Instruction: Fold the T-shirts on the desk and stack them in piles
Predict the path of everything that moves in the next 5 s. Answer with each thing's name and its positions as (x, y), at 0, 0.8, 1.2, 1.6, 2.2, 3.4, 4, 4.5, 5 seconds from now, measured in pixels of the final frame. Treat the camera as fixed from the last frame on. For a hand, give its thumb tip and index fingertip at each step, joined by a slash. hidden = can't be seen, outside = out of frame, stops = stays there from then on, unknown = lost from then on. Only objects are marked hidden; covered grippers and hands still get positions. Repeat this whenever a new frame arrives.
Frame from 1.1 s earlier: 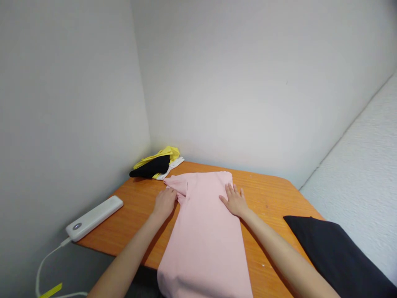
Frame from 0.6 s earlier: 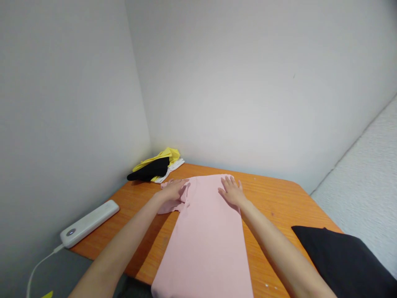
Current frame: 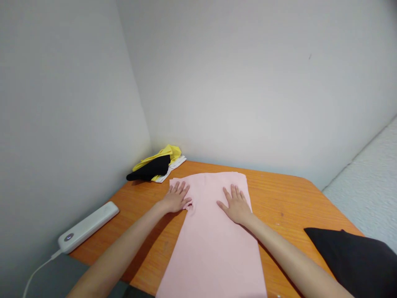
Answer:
pink T-shirt: (212, 232) (228, 243) (233, 256) (235, 277) (234, 273) (226, 238) (220, 230) (216, 225) (219, 228)
left hand: (192, 198)/(190, 186) (202, 182)/(199, 171) outside outside outside unknown
right hand: (218, 201)/(225, 188) (233, 183)/(237, 173) outside outside outside (210, 195)/(214, 183) (204, 191)/(213, 178) (203, 192)/(213, 177) unknown

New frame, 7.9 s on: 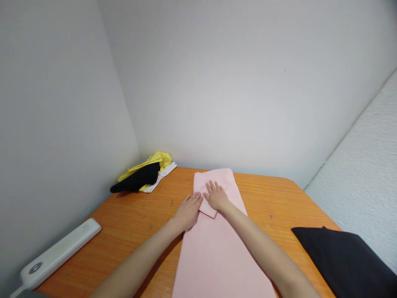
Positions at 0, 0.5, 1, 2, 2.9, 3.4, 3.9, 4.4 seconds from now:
pink T-shirt: (216, 236) (216, 240) (216, 250) (225, 281) outside outside (219, 297) outside
left hand: (195, 211)/(204, 198) (193, 207)/(204, 197) (187, 203)/(191, 194) outside outside outside outside outside
right hand: (206, 192)/(207, 183) (217, 185)/(221, 178) (223, 194)/(226, 181) outside outside outside (184, 248)/(187, 227) (179, 244)/(185, 222)

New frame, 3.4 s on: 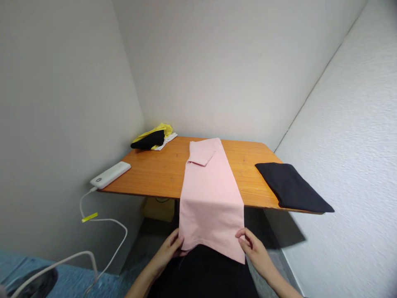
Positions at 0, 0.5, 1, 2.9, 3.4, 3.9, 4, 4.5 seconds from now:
pink T-shirt: (211, 197) (208, 187) (207, 197) hidden (205, 178) (206, 176) (206, 178) (260, 124)
left hand: (185, 236)/(188, 230) (192, 231)/(195, 228) (184, 235)/(189, 239) unknown
right hand: (240, 238)/(238, 239) (188, 168)/(189, 161) (185, 170)/(187, 162) unknown

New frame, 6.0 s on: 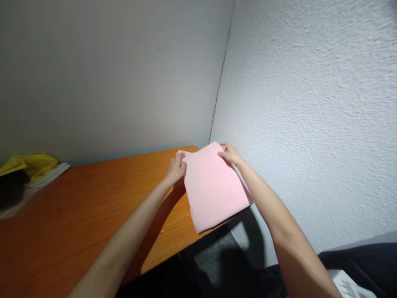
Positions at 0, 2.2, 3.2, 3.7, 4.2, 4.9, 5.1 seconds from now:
pink T-shirt: (214, 186) (206, 194) stops
black T-shirt with heart print: (11, 189) (99, 211) (105, 254) (127, 245) outside (124, 205) (125, 210)
left hand: (191, 163)/(189, 157) outside (72, 292)/(71, 286) (35, 288)/(39, 277) unknown
right hand: (220, 156)/(222, 147) (150, 225)/(153, 210) (100, 246)/(113, 257) (124, 273)/(116, 258) (217, 283)/(218, 256) (138, 245)/(144, 221) (142, 252)/(148, 227)

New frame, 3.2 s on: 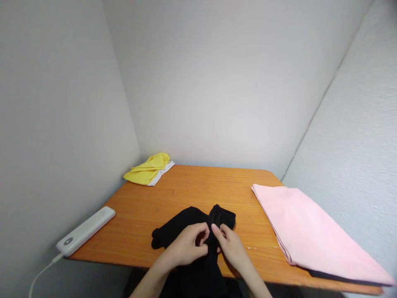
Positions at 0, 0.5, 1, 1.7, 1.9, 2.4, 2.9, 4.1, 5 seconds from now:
black T-shirt with heart print: (194, 236) (210, 249) outside (204, 216) (204, 221) (203, 227) (203, 224) (207, 228) (181, 237)
left hand: (203, 247)/(204, 243) (187, 231)/(184, 225) (66, 276)/(59, 263) (173, 235)/(173, 222) (170, 243)/(171, 230) (174, 208)/(175, 205) (185, 191)/(181, 182) (255, 285)/(262, 271) (155, 273)/(160, 269)
right hand: (214, 226)/(217, 239) (243, 257)/(232, 241) outside (229, 243)/(231, 224) (234, 252)/(235, 232) (225, 225)/(229, 210) (219, 194)/(226, 184) (239, 186)/(240, 187) (175, 182)/(178, 179)

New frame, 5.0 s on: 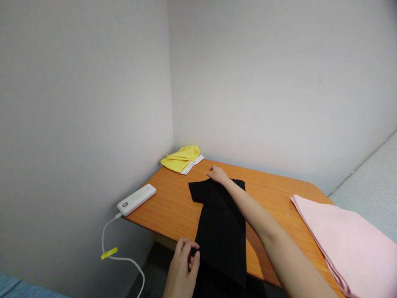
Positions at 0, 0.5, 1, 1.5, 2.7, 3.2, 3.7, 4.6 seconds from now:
black T-shirt with heart print: (222, 228) (226, 228) (224, 225) (222, 225) (244, 233) (242, 232) (250, 237) (246, 220)
left hand: (199, 252)/(201, 250) (204, 251)/(206, 251) (193, 189)/(191, 187) (199, 180)/(195, 182) (243, 223)/(245, 209) (240, 226)/(244, 215) (217, 274)/(239, 237) (233, 207)/(220, 210)
right hand: (208, 175)/(211, 172) (209, 176)/(211, 181) (212, 193)/(213, 180) (205, 199)/(213, 183) (228, 190)/(220, 186) (226, 192)/(221, 182) outside/(264, 249) (267, 225)/(276, 232)

